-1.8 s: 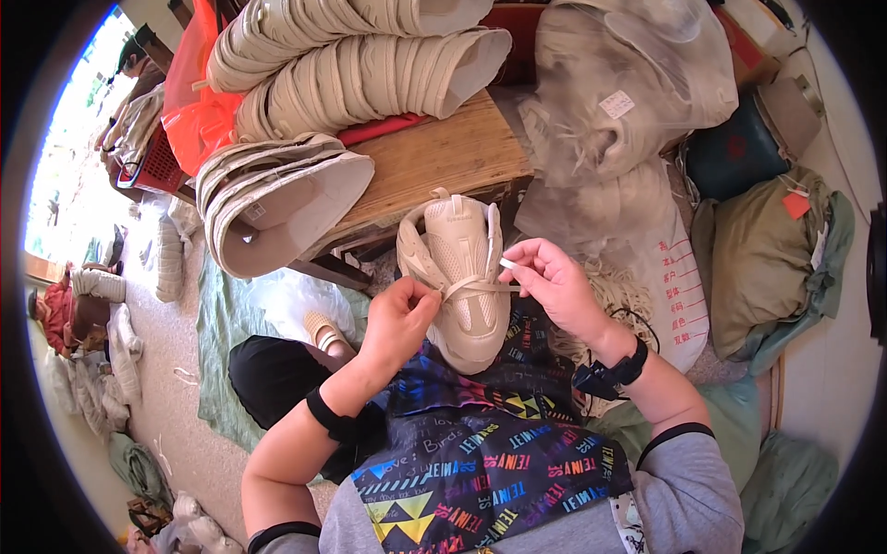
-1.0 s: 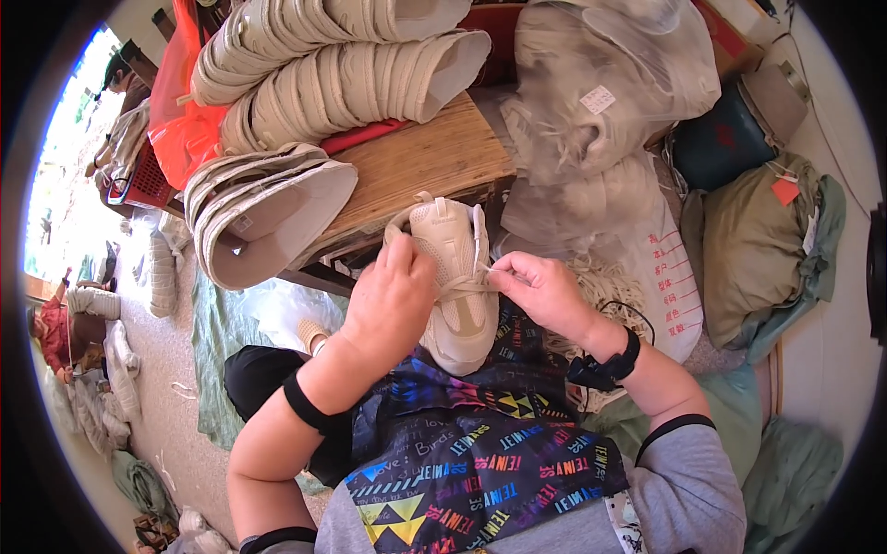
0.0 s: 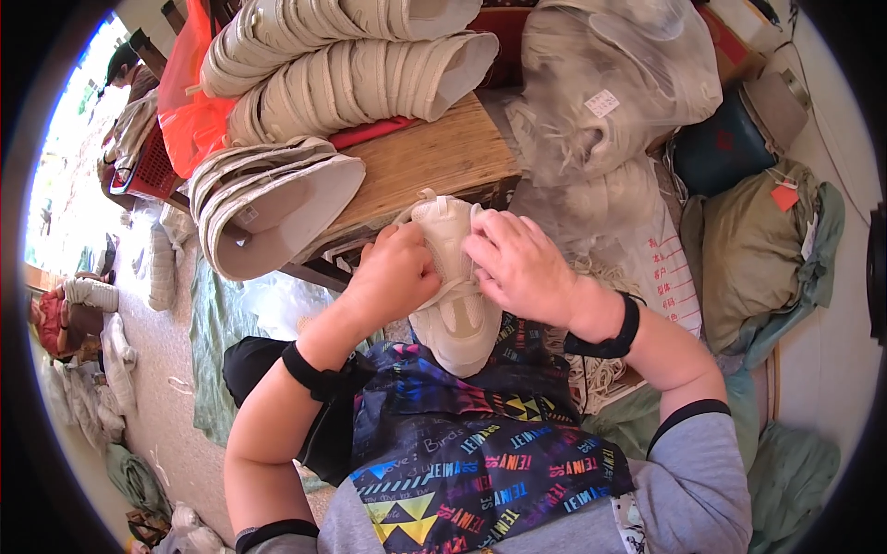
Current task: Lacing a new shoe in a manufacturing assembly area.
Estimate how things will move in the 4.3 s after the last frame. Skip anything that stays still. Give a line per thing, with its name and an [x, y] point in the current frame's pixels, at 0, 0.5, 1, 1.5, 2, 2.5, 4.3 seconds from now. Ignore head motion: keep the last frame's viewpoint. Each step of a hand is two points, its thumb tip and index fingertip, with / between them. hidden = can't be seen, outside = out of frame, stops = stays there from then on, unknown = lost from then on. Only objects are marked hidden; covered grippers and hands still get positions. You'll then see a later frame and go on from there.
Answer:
beige shoe upper: [452, 284] [448, 282] [445, 280] [443, 282] [426, 289] [435, 291] [445, 282]
beige flat shoelace: [453, 287] [451, 281] [446, 280] [443, 280] [418, 293] [430, 286] [428, 279]
left hand: [433, 279]/[422, 276] [422, 266]/[418, 272] [419, 265]/[417, 265] [425, 268]/[423, 267] [391, 236]/[400, 237] [413, 242]/[404, 224] [427, 298]/[412, 291]
right hand: [481, 273]/[482, 260] [479, 274]/[471, 258] [473, 278]/[476, 264] [459, 269]/[465, 265] [431, 246]/[431, 256] [420, 241]/[417, 242] [478, 252]/[485, 266]

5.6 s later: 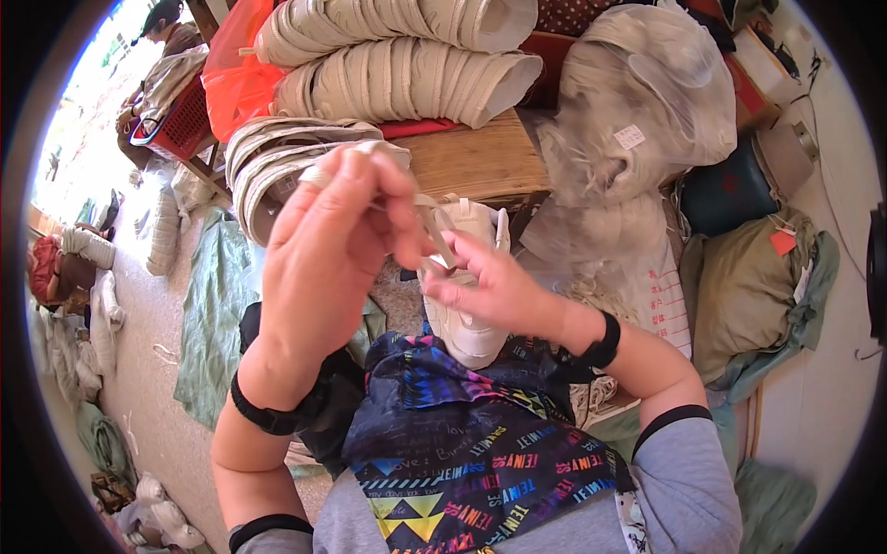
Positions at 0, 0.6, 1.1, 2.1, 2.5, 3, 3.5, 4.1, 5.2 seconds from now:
beige flat shoelace: [438, 249] [465, 275] [469, 273] [466, 279] [467, 281] [467, 280] [445, 264] [478, 251] [451, 264]
left hand: [335, 153]/[379, 191] [182, 282]/[182, 284] [168, 304]/[173, 289] [430, 282]/[435, 305] [432, 281]/[426, 275] [445, 272]/[437, 269] [462, 204]/[470, 209] [461, 199]/[485, 241] [432, 289]/[435, 272]
right hand: [439, 281]/[430, 247] [618, 179]/[610, 170] [726, 216]/[723, 212] [499, 263]/[511, 265] [509, 264]/[510, 258] [487, 262]/[495, 259] [469, 256]/[466, 276] [563, 157]/[564, 136] [486, 270]/[483, 264]

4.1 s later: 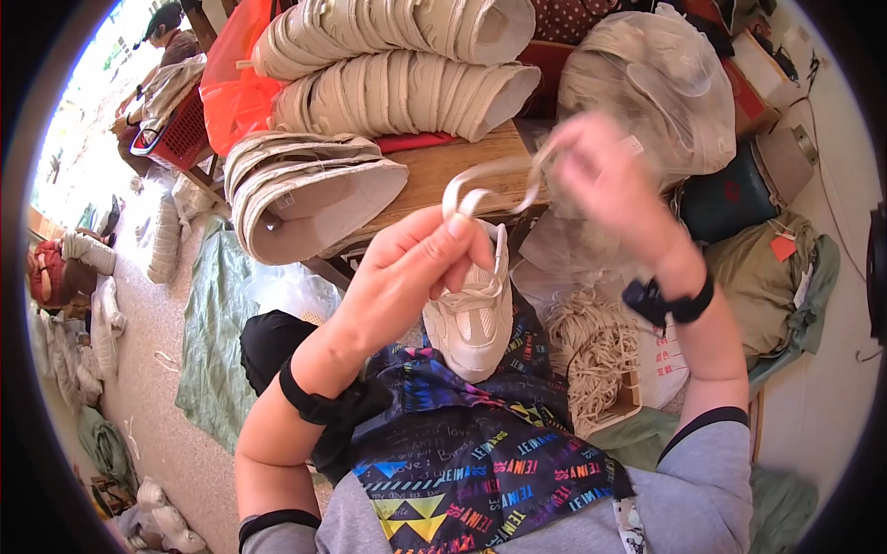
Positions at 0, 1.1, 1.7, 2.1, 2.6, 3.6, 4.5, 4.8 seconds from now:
beige flat shoelace: [478, 270] [452, 278] [449, 279] [466, 282] [435, 262] [469, 275] stops
left hand: [461, 220]/[485, 262] [433, 303]/[435, 287] [418, 289]/[413, 287] [374, 200]/[403, 287] [325, 186]/[366, 186] [418, 291]/[409, 286] [459, 295]/[444, 276] [448, 286]/[450, 303]
right hand: [565, 173]/[566, 151] [487, 284]/[483, 279] [523, 255]/[517, 255] [473, 366]/[467, 350] [443, 270]/[431, 255] [660, 149]/[652, 138] [676, 176]/[670, 169] [692, 192]/[686, 183]

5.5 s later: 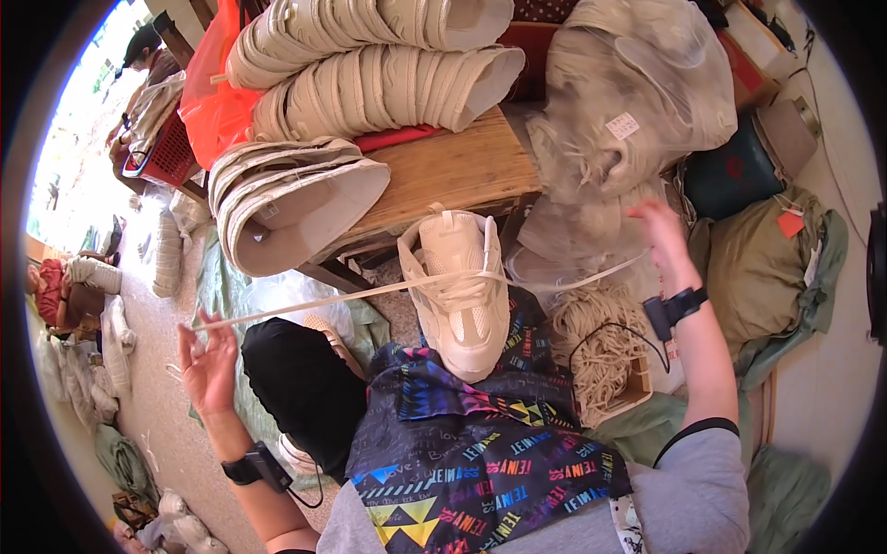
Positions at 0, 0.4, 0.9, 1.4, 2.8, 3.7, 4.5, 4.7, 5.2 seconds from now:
beige flat shoelace: [457, 283] [457, 283] [456, 286] [454, 287] [452, 287] [427, 287] [461, 285] stops
left hand: [182, 334]/[183, 324] [237, 318]/[242, 297] [410, 284]/[412, 288] [414, 286]/[409, 294] [424, 286]/[423, 268] [395, 254]/[410, 255] [438, 269]/[435, 264] [448, 274]/[447, 266] [441, 272]/[438, 266]
right hand: [643, 205]/[638, 201] [502, 268]/[503, 271] [501, 273]/[503, 267] [499, 271]/[496, 260] [484, 256]/[478, 247] [451, 266]/[445, 249] [468, 253]/[471, 243] [480, 261]/[483, 252] [483, 267]/[487, 259]

